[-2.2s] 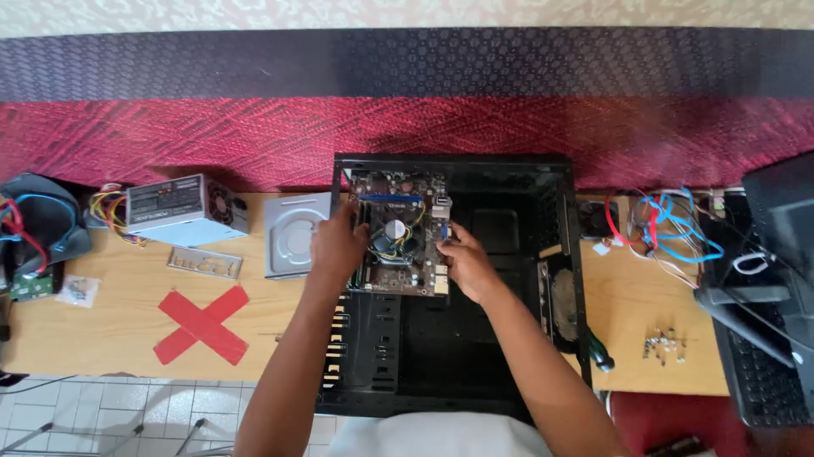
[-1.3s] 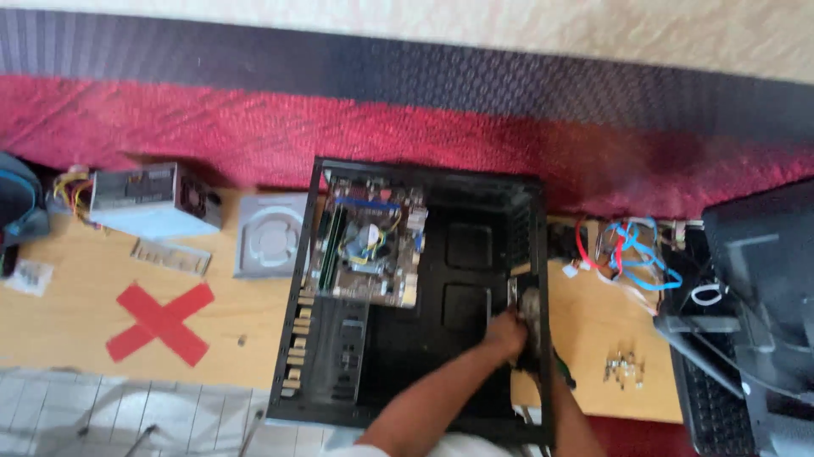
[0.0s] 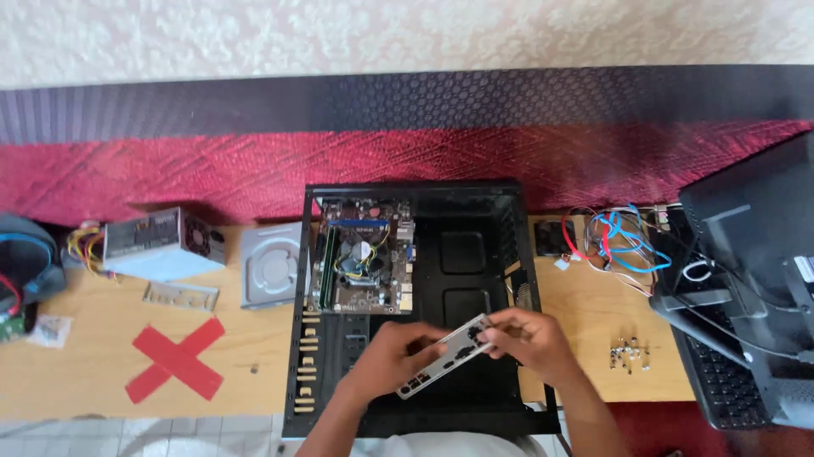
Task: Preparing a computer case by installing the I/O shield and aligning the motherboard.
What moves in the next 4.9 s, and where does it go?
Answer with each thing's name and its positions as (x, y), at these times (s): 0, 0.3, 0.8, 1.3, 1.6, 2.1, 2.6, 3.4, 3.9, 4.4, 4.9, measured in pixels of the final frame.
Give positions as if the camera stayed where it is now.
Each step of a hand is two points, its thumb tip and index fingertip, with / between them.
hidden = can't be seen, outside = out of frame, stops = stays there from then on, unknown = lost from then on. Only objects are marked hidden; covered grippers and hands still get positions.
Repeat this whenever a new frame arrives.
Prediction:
silver I/O shield: (445, 357) (440, 331) (437, 324) (433, 320) (431, 322) (430, 319) (430, 324) (431, 322) (433, 323) (434, 322) (460, 344)
left hand: (447, 347)/(457, 340) (394, 337)/(394, 320) (385, 343)/(380, 310) (393, 346)/(380, 306) (390, 349)/(376, 306) (386, 343)/(374, 303) (387, 351)/(377, 308) (381, 347)/(375, 309) (383, 352)/(376, 312) (383, 349)/(376, 312) (410, 374)/(419, 371)
right hand: (489, 335)/(483, 326) (492, 324)/(489, 316) (484, 323)/(486, 317) (480, 338)/(484, 296) (481, 343)/(483, 299) (479, 339)/(480, 299) (482, 336)/(481, 300) (490, 330)/(478, 297) (494, 329)/(481, 298) (495, 329)/(481, 299) (460, 343)/(462, 317)

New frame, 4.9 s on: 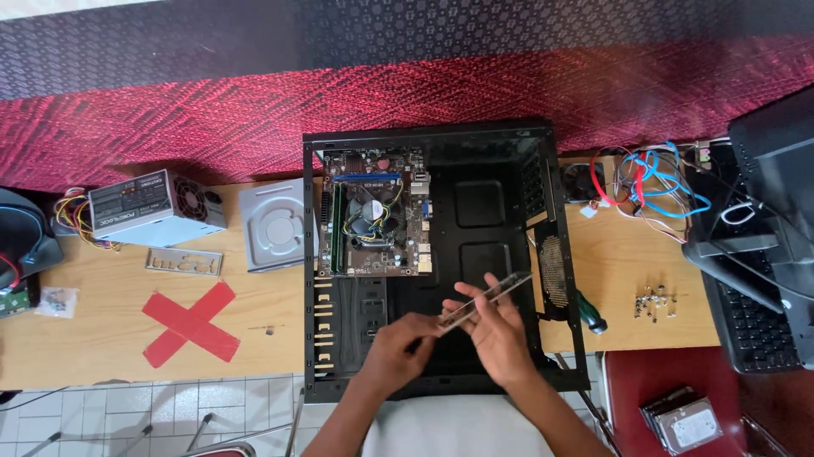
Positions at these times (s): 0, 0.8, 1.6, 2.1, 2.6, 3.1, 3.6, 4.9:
silver I/O shield: (483, 302) (449, 215) (436, 214) (435, 215) (441, 214) (445, 213) (437, 213) (447, 216)
left hand: (431, 336)/(442, 333) (406, 243)/(413, 235) (396, 254)/(409, 243) (395, 256)/(407, 244) (399, 252)/(408, 244) (401, 259)/(407, 248) (402, 259)/(407, 248) (406, 254)/(415, 248)
right hand: (483, 301)/(483, 272) (447, 211)/(446, 191) (425, 213)/(431, 191) (425, 212)/(436, 192) (430, 210)/(430, 199) (436, 213)/(442, 171) (427, 211)/(438, 166) (449, 224)/(444, 207)

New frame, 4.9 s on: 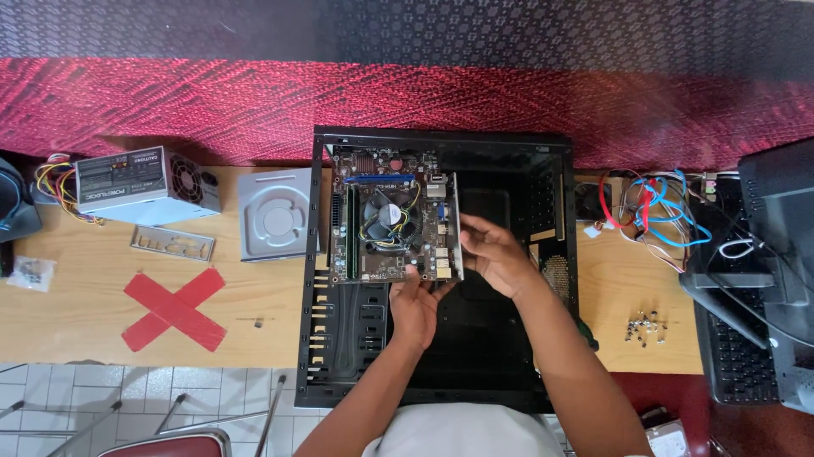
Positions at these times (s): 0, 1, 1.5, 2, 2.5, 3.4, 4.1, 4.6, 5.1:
brown motherboard with CPU fan: (389, 217) (394, 224) (399, 225) (443, 287) (445, 298) (431, 309) (433, 314) (426, 311) (434, 316)
silver I/O shield: (457, 227) (456, 237) (471, 234) (523, 298) (528, 324) (518, 334) (517, 338) (513, 341) (520, 346)
left hand: (412, 263)/(421, 257) (415, 274)/(423, 265) (423, 276)/(437, 277) (341, 270)/(381, 245) (367, 285)/(370, 253) (351, 289)/(354, 257) (361, 291)/(358, 255) (347, 292)/(349, 261) (355, 298)/(357, 266)
right hand: (459, 236)/(454, 218) (454, 245)/(448, 230) (442, 264)/(449, 251) (504, 324)/(506, 303) (535, 329)/(523, 292) (524, 343)/(519, 295) (521, 347)/(518, 299) (517, 355)/(513, 302) (519, 362)/(518, 308)

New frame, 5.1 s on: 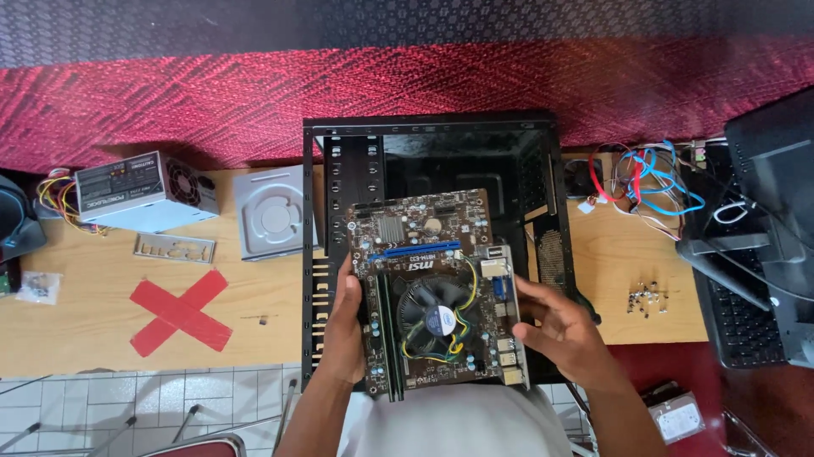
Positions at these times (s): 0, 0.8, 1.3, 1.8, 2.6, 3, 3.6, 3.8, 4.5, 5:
brown motherboard with CPU fan: (431, 292) (395, 292) (395, 293) (399, 290) (413, 295) (419, 292) (421, 292) (421, 291) (414, 292) (391, 235)
silver I/O shield: (518, 316) (474, 335) (469, 327) (472, 305) (494, 302) (503, 302) (502, 303) (505, 310) (544, 292) (487, 258)
left hand: (351, 276)/(353, 250) (326, 283)/(343, 252) (335, 280)/(365, 256) (342, 282)/(376, 271) (384, 280)/(342, 244) (397, 311)/(356, 254) (394, 312)/(357, 253) (392, 314)/(356, 253) (387, 310)/(355, 258) (367, 235)/(325, 206)
right hand: (518, 330)/(514, 280) (462, 364)/(479, 299) (461, 345)/(467, 291) (459, 313)/(468, 279) (487, 304)/(477, 286) (466, 347)/(484, 294) (462, 344)/(488, 289) (490, 314)/(485, 296) (531, 288)/(514, 277) (451, 264)/(475, 245)

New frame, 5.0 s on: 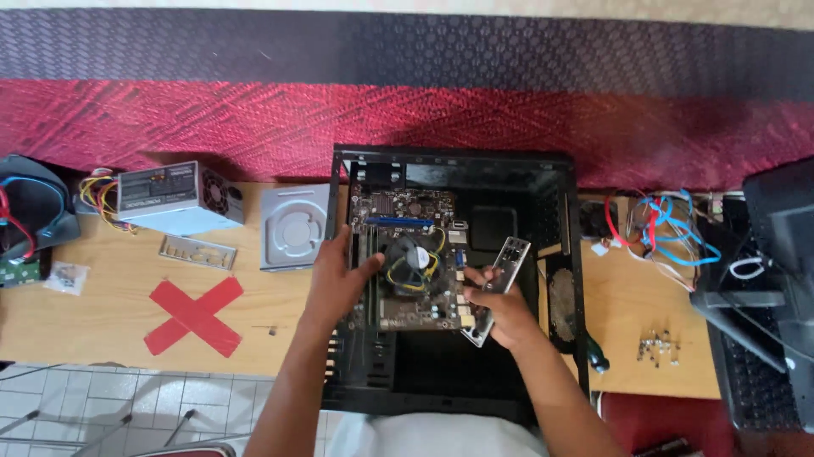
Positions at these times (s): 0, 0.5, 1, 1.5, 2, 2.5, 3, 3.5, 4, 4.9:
brown motherboard with CPU fan: (403, 260) (400, 239) (395, 232) (387, 231) stops
silver I/O shield: (496, 291) (483, 266) (477, 264) (490, 336) (508, 321) (520, 299) (523, 301) (523, 302) (532, 306) (538, 306)
screwdriver with green and black handle: (594, 350) (594, 350) (594, 350) (594, 350) (594, 350) (594, 350) (599, 313) (596, 271) stops
left hand: (382, 259)/(344, 227) (364, 234)/(340, 207) (365, 252)/(347, 230) (478, 356)/(485, 311) (524, 308)/(502, 291) (531, 292)/(518, 274) (530, 293)/(514, 276) (538, 299)/(521, 260) (557, 303)/(533, 265) (543, 304)/(533, 269)
right hand: (461, 294)/(486, 277) (452, 269)/(474, 251) (442, 261)/(467, 251) (477, 357)/(504, 302) (597, 327)/(610, 307) (591, 313)/(594, 307) (594, 312)/(595, 305) (573, 288)/(570, 266) (558, 298)/(568, 264) (560, 301)/(571, 268)

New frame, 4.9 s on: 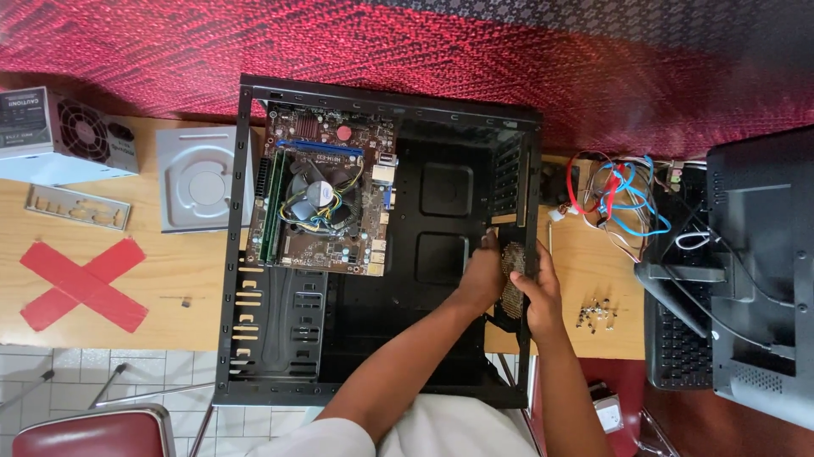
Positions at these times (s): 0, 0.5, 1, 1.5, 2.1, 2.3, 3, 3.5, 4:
left hand: (496, 271)/(489, 234) (491, 261)/(494, 229) (494, 258)/(494, 226) (484, 250)/(488, 222) (481, 256)/(477, 213) (484, 254)/(493, 223) (486, 260)/(497, 233) (489, 276)/(496, 250) (476, 272)/(467, 225)
right hand: (514, 275)/(529, 239) (511, 275)/(526, 239) (501, 288)/(501, 261) (494, 283)/(508, 249) (503, 288)/(507, 249) (497, 286)/(509, 244) (499, 272)/(503, 242) (499, 294)/(508, 251) (499, 298)/(509, 254)

